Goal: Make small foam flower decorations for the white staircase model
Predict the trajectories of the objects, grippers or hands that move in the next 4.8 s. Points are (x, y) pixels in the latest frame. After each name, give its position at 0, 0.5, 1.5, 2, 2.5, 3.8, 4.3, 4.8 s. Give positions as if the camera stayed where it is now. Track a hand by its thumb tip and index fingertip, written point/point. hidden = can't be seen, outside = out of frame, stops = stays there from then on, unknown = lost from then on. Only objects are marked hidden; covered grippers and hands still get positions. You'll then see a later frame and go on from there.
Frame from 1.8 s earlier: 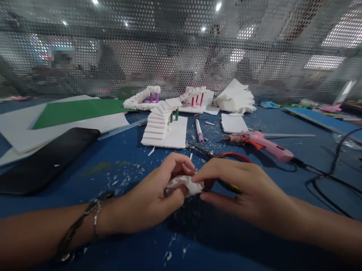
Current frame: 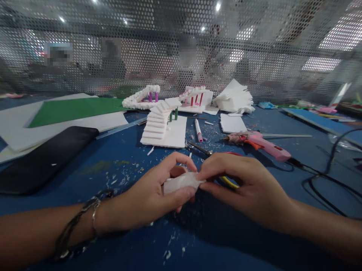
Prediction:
white twisted tissue strip: (182, 182) (181, 180) (180, 176) (193, 180) (195, 184) (191, 196) (192, 204) (195, 196)
left hand: (194, 189)/(193, 175) (193, 183)/(190, 182) (188, 181)/(183, 183) (183, 189)/(183, 200) (182, 192)/(186, 204) (191, 197)/(194, 215) (194, 198)/(188, 227) (191, 193)/(200, 202)
right hand: (202, 182)/(197, 182) (202, 182)/(195, 178) (208, 166)/(220, 169) (214, 158)/(219, 180) (201, 188)/(199, 184) (203, 200)/(191, 202) (205, 206)/(197, 212) (200, 216)/(193, 195)

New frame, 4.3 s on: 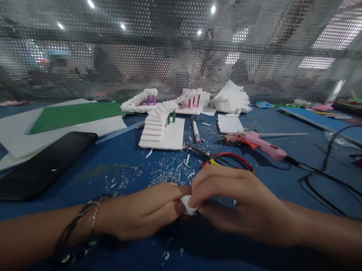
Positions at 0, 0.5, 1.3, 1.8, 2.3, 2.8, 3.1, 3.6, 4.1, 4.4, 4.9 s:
white twisted tissue strip: (188, 204) (191, 196) (190, 199) (183, 181) (174, 174) (160, 154) (161, 149) (172, 162) (177, 163) (177, 162) (183, 171)
scissors with red and yellow handles: (214, 160) (214, 160) (214, 160) (214, 160) (213, 162) (217, 161) (215, 176) (214, 188) (216, 192) (215, 191) (217, 194)
left hand: (190, 199)/(185, 227) (188, 194)/(197, 203) (191, 199)/(190, 221) (183, 183)/(178, 207) (183, 175)/(171, 201) (165, 155)/(159, 177) (171, 154)/(169, 170) (175, 172)/(163, 188) (177, 170)/(165, 189) (177, 171)/(160, 188) (189, 191)/(169, 205)
right hand: (200, 206)/(192, 211) (195, 216)/(188, 195) (197, 203)/(188, 198) (206, 179)/(199, 170) (222, 167)/(223, 167) (213, 170)/(218, 170) (208, 213)/(214, 179) (211, 241)/(213, 197) (205, 227)/(220, 208) (200, 202)/(219, 207) (198, 229)/(214, 198)

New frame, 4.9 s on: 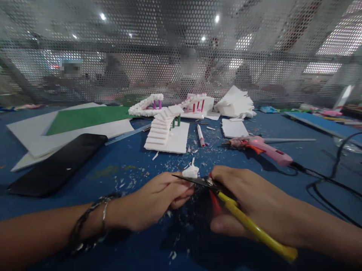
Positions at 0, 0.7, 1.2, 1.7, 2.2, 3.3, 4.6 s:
white twisted tissue strip: (190, 173) (189, 170) (192, 176) (189, 172) (193, 176) hidden (123, 161)
scissors with red and yellow handles: (223, 196) (221, 192) (220, 197) (220, 194) (219, 198) (209, 181) (215, 190)
small white tissue wad: hidden hidden hidden hidden hidden (201, 154) (198, 185)
left hand: (196, 192)/(177, 205) (188, 181)/(173, 196) (197, 189)/(184, 204) (192, 180)/(179, 200) (194, 190)/(186, 209) (148, 163)/(149, 158) (200, 198)/(199, 183)
right hand: (205, 229)/(219, 201) (197, 199)/(222, 201) (193, 219)/(212, 196) (192, 204)/(218, 200) (190, 217)/(210, 196) (213, 194)/(222, 186) (201, 186)/(203, 185)

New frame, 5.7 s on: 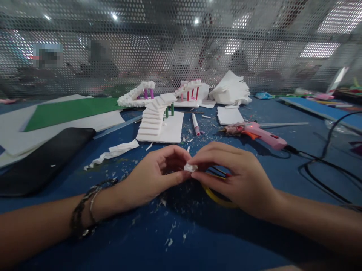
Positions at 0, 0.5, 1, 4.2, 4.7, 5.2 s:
small white tissue wad: (190, 168) (190, 171) (193, 170) (140, 124) (141, 124) (142, 120)
left hand: (192, 174)/(191, 164) (190, 175)/(192, 166) (192, 176)/(194, 167) (141, 125)/(145, 124) (140, 125)/(145, 125) (144, 122)/(145, 121)

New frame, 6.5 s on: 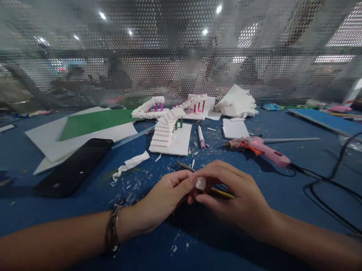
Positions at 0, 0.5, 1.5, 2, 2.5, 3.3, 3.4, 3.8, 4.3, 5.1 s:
small white tissue wad: (200, 184) (200, 189) (204, 186) (203, 190) (201, 190) (201, 194) (198, 193) (200, 196) (198, 194) (198, 189)
left hand: (200, 177)/(201, 190) (199, 183)/(197, 206) (203, 186)/(207, 197) (198, 189)/(203, 206) (201, 186)/(204, 200) (205, 199)/(207, 202) (205, 200)/(208, 203) (203, 199)/(209, 203) (202, 197)/(206, 200) (203, 191)/(204, 188)
right hand: (196, 194)/(194, 181) (198, 195)/(195, 190) (204, 193)/(205, 192) (201, 195)/(200, 189) (200, 197)/(200, 190) (198, 187)/(200, 195) (197, 191)/(200, 195) (199, 184)/(199, 194) (200, 186)/(202, 192) (203, 185)/(199, 189)

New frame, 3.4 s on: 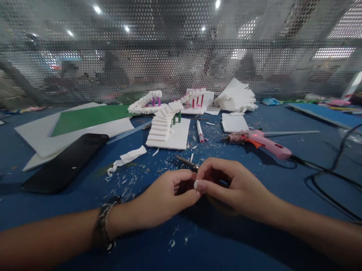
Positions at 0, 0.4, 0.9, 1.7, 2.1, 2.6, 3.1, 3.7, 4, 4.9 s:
scissors with red and yellow handles: (205, 178) (205, 178) (205, 178) (205, 178) (205, 178) (205, 178) (202, 180) (222, 174) (217, 183) (217, 190)
small white tissue wad: (197, 185) (199, 188) (197, 186) (197, 182) (196, 177) (186, 169) (175, 161) (177, 160) (178, 164) (180, 168)
left hand: (205, 192)/(208, 196) (203, 191)/(209, 195) (201, 189)/(205, 192) (202, 183)/(204, 181) (200, 180)/(200, 177) (192, 171)/(189, 167) (179, 166)/(176, 159) (180, 165)/(176, 159) (182, 168)/(178, 163) (185, 171)/(182, 167)
right hand: (196, 183)/(199, 187) (198, 176)/(198, 186) (199, 177)/(201, 184) (202, 177)/(198, 181) (201, 176)/(198, 177) (267, 151)/(287, 160) (218, 184)/(218, 180) (213, 184)/(220, 172) (211, 194)/(219, 180) (210, 199)/(224, 193)

